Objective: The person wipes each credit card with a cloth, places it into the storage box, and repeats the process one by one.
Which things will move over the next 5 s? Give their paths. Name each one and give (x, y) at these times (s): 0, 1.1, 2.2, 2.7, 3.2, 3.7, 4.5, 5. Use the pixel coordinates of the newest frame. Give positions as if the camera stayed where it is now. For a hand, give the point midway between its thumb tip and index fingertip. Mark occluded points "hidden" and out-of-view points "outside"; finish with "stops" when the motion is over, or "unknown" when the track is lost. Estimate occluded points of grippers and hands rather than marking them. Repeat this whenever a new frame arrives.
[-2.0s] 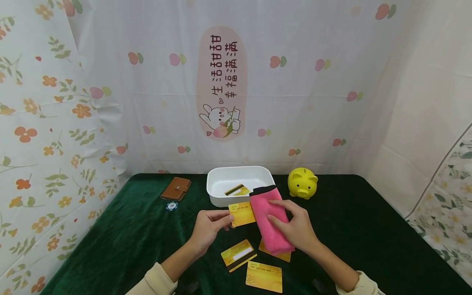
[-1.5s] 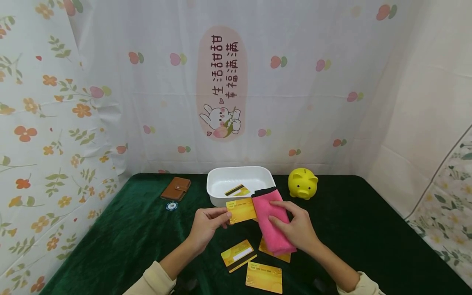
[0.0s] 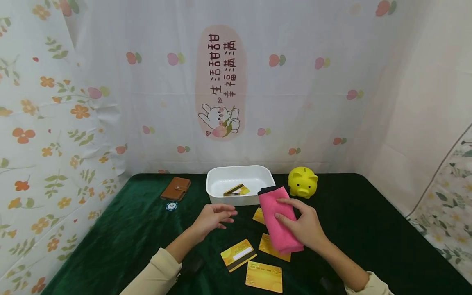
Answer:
pink cloth: (280, 220) (277, 227) (275, 235) (271, 239) (269, 240) (269, 240) (264, 241) (262, 239)
yellow credit card: (239, 255) (237, 255) (241, 252) (242, 244) (243, 239) stops
left hand: (235, 210) (235, 255) (236, 251) (239, 241) (240, 235) (241, 235) (244, 231) (244, 229)
right hand: (280, 209) (276, 216) (274, 223) (270, 226) (267, 227) (267, 229) (262, 230) (260, 229)

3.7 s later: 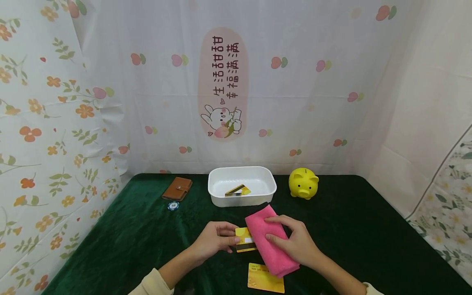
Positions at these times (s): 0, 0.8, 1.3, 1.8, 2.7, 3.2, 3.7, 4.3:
yellow credit card: (246, 239) (243, 236) (243, 239) (241, 234) (243, 232) (244, 231) stops
left hand: (243, 235) (247, 231) (247, 229) (245, 228) (243, 226) stops

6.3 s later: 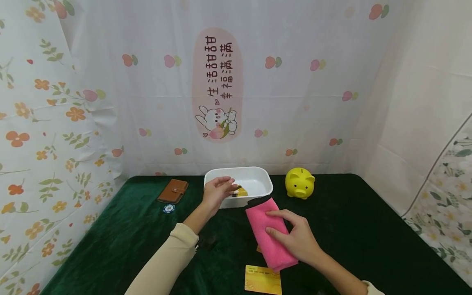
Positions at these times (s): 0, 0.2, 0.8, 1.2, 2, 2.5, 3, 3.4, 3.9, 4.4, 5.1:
pink cloth: (271, 234) (270, 233) (278, 240) (282, 243) (284, 244) (285, 244) (282, 243) (279, 243) (278, 241) (275, 244) (273, 243)
yellow credit card: (263, 280) (263, 280) (263, 280) (263, 280) (262, 281) (262, 281) (261, 272) (259, 252) (254, 239) (252, 238) (251, 235)
left hand: (235, 180) (235, 184) (242, 236) (249, 261) (255, 278) (252, 278) (251, 267) (253, 252) (253, 237) (254, 234) (255, 231)
right hand: (270, 222) (269, 222) (277, 226) (281, 230) (283, 230) (284, 230) (281, 230) (280, 229) (278, 227) (275, 231) (272, 231)

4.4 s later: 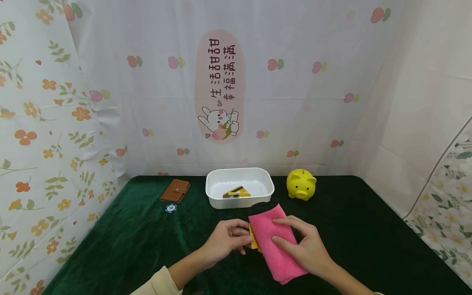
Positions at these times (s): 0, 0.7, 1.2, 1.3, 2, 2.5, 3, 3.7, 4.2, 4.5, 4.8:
pink cloth: (277, 243) (274, 242) (277, 239) (278, 239) (281, 236) (282, 235) (284, 233) stops
yellow credit card: (254, 238) (253, 234) (253, 232) (254, 231) (255, 229) (254, 228) (255, 225) (255, 217) (258, 219) stops
left hand: (255, 234) (257, 231) (254, 229) (254, 229) (252, 227) (250, 227) (248, 225) (244, 220) stops
right hand: (276, 231) (274, 230) (277, 228) (278, 227) (282, 223) stops

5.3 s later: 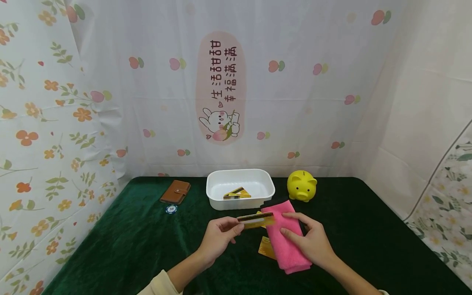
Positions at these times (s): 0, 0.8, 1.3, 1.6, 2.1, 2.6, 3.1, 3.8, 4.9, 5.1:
pink cloth: (288, 236) (291, 227) (283, 238) (279, 240) (274, 243) (273, 242) (276, 239) stops
yellow credit card: (256, 220) (252, 221) (253, 226) (252, 230) (250, 236) (250, 232) (249, 228) stops
left hand: (246, 224) (242, 222) (248, 227) (251, 230) (253, 232) (254, 231) (250, 230) (248, 229) stops
right hand: (285, 223) (293, 215) (284, 223) (279, 226) (274, 228) (273, 228) (276, 227) stops

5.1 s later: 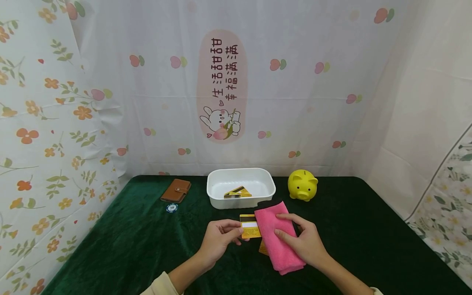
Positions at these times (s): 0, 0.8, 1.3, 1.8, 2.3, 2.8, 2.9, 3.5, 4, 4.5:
pink cloth: (279, 237) (279, 237) (281, 234) (287, 234) (290, 236) (291, 235) (291, 235) (296, 237) (291, 239) (283, 244)
yellow credit card: (250, 226) (250, 226) (250, 223) (248, 208) (233, 193) (238, 193) stops
left hand: (247, 228) (246, 228) (244, 224) (239, 209) (232, 194) (252, 215) (259, 222) (268, 245) (265, 241) (269, 230)
right hand: (279, 224) (279, 224) (282, 221) (287, 221) (290, 223) (291, 222) (292, 222) (296, 222) (291, 225) (283, 230)

